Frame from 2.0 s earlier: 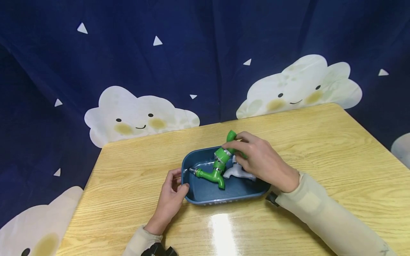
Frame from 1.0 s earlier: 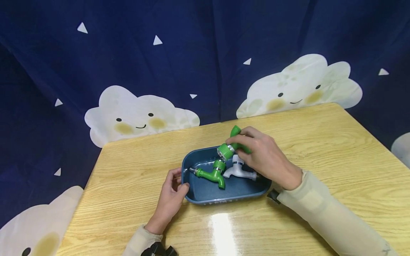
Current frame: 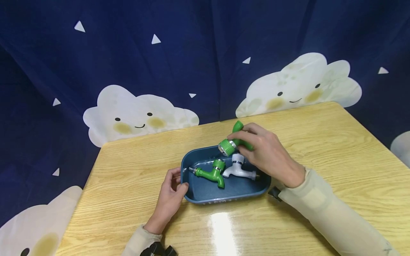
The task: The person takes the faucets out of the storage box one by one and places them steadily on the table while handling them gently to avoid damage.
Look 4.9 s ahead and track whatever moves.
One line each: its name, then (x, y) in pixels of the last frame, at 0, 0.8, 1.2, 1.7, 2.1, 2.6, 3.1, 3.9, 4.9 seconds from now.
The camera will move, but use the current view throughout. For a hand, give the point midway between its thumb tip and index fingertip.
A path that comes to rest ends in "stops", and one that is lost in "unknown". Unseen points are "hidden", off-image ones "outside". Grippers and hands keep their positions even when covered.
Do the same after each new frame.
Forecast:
green plastic faucet: (239, 140) (242, 138) (244, 135) (248, 134) (251, 131) (254, 129) (256, 127) (259, 127) (260, 127)
right hand: (235, 143) (239, 139) (241, 137) (244, 135) (247, 132) (250, 130) (253, 127) (254, 127) (257, 127)

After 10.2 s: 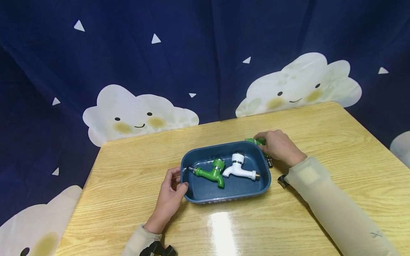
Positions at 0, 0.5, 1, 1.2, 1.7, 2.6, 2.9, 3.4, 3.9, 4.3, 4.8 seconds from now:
right hand: (257, 142) (257, 142) (258, 140) (259, 140) (258, 138) (256, 134) (248, 136) (241, 146) (236, 157) (236, 161) (236, 164)

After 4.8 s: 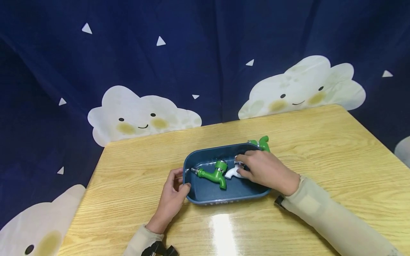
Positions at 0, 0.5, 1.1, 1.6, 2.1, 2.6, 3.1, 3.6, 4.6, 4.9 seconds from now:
right hand: (239, 166) (239, 169) (239, 174) (238, 174) stops

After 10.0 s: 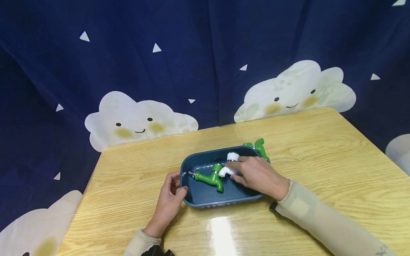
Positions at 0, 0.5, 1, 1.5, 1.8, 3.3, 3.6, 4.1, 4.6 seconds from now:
white plastic faucet: (233, 169) (233, 168) (233, 167) (234, 165) (234, 164) (236, 162) stops
right hand: (230, 169) (230, 169) (230, 167) (231, 166) (231, 165) (233, 163) (234, 163) stops

